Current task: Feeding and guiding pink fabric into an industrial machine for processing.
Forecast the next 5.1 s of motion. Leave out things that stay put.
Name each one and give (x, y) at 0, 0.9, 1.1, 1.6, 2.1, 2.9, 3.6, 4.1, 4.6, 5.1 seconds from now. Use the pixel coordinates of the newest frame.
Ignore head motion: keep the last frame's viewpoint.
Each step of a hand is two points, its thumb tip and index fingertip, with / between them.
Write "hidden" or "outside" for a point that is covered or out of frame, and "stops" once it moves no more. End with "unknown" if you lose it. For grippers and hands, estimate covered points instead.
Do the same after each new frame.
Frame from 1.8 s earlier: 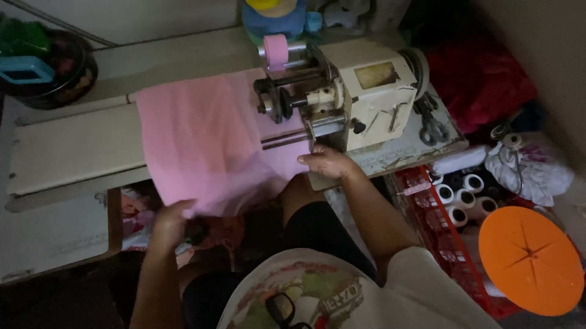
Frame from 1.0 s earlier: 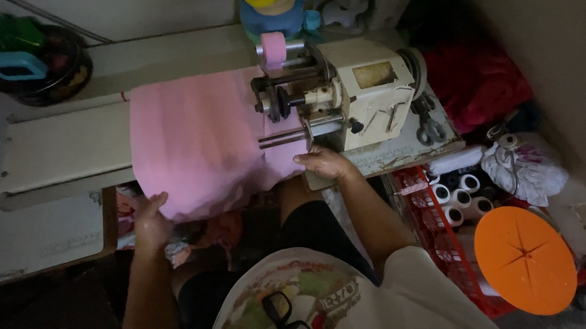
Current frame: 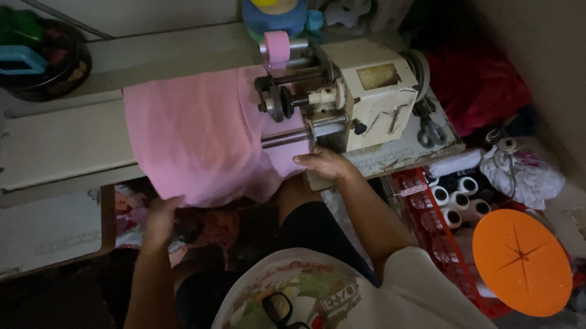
pink fabric: (207, 136) (210, 139) (203, 141) (204, 146) (221, 141) (378, 178) (366, 176) (250, 157) (220, 158) (206, 150)
left hand: (184, 196)/(181, 198) (197, 202)/(189, 198) (149, 183)/(152, 167) (186, 212)/(181, 214) (188, 205)/(188, 196) (314, 224)/(314, 225) (304, 215)/(303, 214) (242, 230)/(236, 223) (186, 207)/(192, 206) (189, 212)/(184, 214)
right hand: (292, 158)/(288, 159) (300, 159)/(295, 159) (301, 156)/(297, 156) (300, 159)/(293, 154) (310, 162)/(303, 157) (426, 238)/(433, 220) (420, 233)/(414, 213) (316, 182)/(313, 175) (302, 180)/(298, 176) (295, 173)/(289, 169)

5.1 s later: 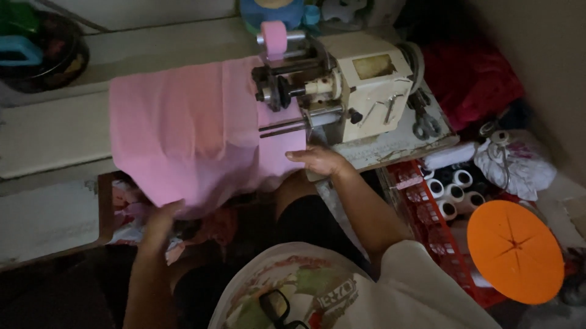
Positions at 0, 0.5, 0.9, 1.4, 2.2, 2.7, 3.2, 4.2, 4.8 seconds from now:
pink fabric: (200, 135) (192, 138) (192, 138) (195, 137) (199, 134) (195, 134) (190, 133) (204, 133) (214, 138)
left hand: (185, 198)/(180, 202) (176, 196)/(173, 197) (166, 193)/(164, 193) (172, 188)/(168, 192) (181, 194)/(176, 195) (223, 263)/(202, 213) (193, 183)/(202, 175) (208, 198)/(201, 197) (188, 154)/(203, 147)
right hand: (288, 155)/(281, 152) (285, 153)/(279, 151) (285, 152)/(278, 152) (289, 148)/(280, 149) (288, 146)/(280, 145) (282, 152)/(277, 141) (290, 161)/(279, 155) (292, 151)/(288, 153) (290, 153)/(284, 155)

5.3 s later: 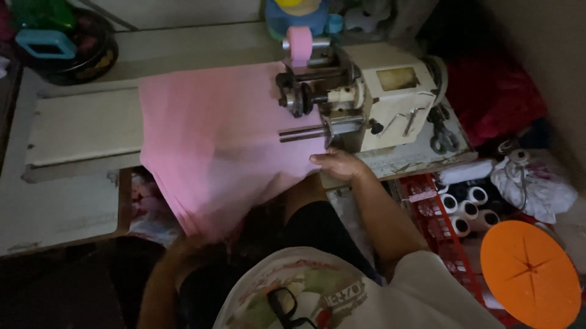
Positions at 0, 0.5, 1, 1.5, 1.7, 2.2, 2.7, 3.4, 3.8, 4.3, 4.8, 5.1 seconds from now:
pink fabric: (223, 144) (223, 138) (219, 142) (214, 137) (218, 137) (215, 141) (219, 139) stops
left hand: (204, 239)/(208, 236) (210, 207)/(205, 212) (208, 211)/(204, 212) (181, 190)/(176, 193) (173, 201)/(176, 193) (189, 199)/(189, 192) (211, 203)/(195, 194) (204, 201)/(193, 200) (200, 191)/(198, 194) (182, 196)/(173, 179) (186, 179)/(183, 184) (182, 178)/(177, 176)
right hand: (312, 158)/(302, 154) (312, 156)/(318, 161) (314, 156)/(308, 151) (316, 156)/(310, 147) (309, 154)/(302, 144) (314, 157)/(308, 149) (312, 153)/(308, 151) (306, 156)/(299, 151) (317, 159)/(310, 157) (312, 154)/(307, 151) (306, 157)/(303, 156) (308, 155)/(301, 150)

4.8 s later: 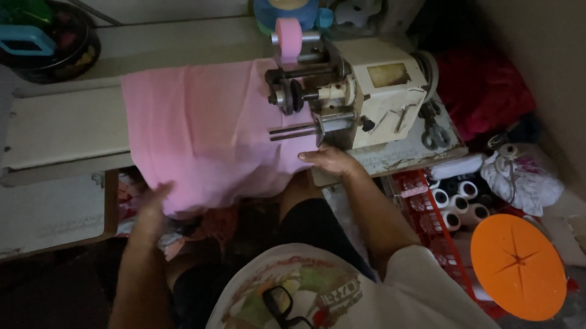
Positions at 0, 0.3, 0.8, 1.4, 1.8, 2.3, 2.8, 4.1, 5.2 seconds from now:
pink fabric: (211, 136) (210, 137) (213, 137) (215, 131) (216, 131) (219, 134) (224, 131) (229, 132) (228, 133)
left hand: (175, 181)/(172, 185) (170, 180)/(165, 177) (183, 192)/(185, 188) (192, 188)/(189, 187) (199, 180)/(193, 173) (210, 187)/(205, 185) (220, 198)/(219, 191) (229, 211)/(222, 199) (223, 211)/(220, 205)
right hand: (297, 156)/(294, 155) (299, 154)/(292, 149) (299, 155)/(292, 152) (299, 153)/(295, 154) (301, 153)/(295, 149) (302, 157)/(294, 149) (302, 155)/(294, 149) (303, 154)/(299, 152) (311, 155)/(305, 149)

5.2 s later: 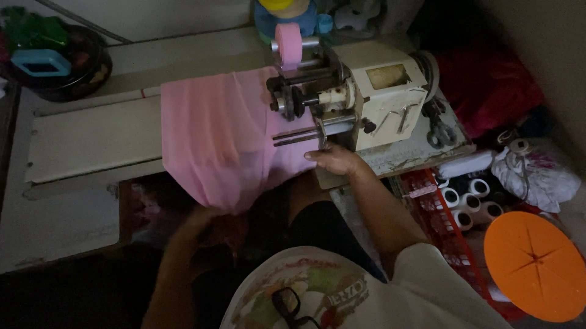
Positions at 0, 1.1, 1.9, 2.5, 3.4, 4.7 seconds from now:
left hand: (230, 215)/(227, 209) (203, 204)/(199, 189) (201, 185)/(204, 179) (210, 198)/(204, 198) (214, 197)/(200, 189) (206, 175)/(203, 172)

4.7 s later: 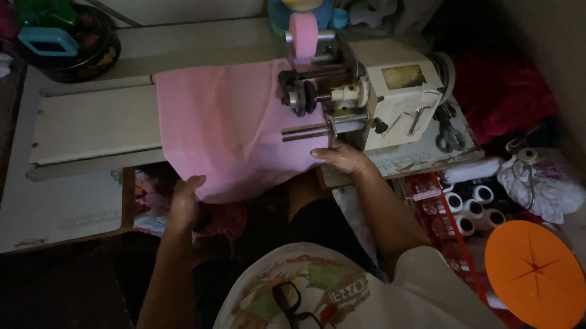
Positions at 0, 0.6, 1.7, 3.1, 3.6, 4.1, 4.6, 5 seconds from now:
pink fabric: (233, 131) (239, 130) (244, 129) (251, 129) (249, 130) (243, 131) stops
left hand: (213, 166)/(209, 162) (225, 182)/(226, 176) (226, 174)/(223, 165) (227, 180)/(223, 181) (234, 194)/(224, 184) (199, 176)/(198, 171) (240, 196)/(225, 191) (235, 193)/(219, 186)
right hand: (313, 152)/(312, 152) (315, 153)/(308, 148) (317, 154)/(311, 147) (315, 153)/(311, 153) (314, 153)/(315, 152) (314, 149)/(318, 152) (312, 150)/(321, 156) (313, 151)/(322, 158)

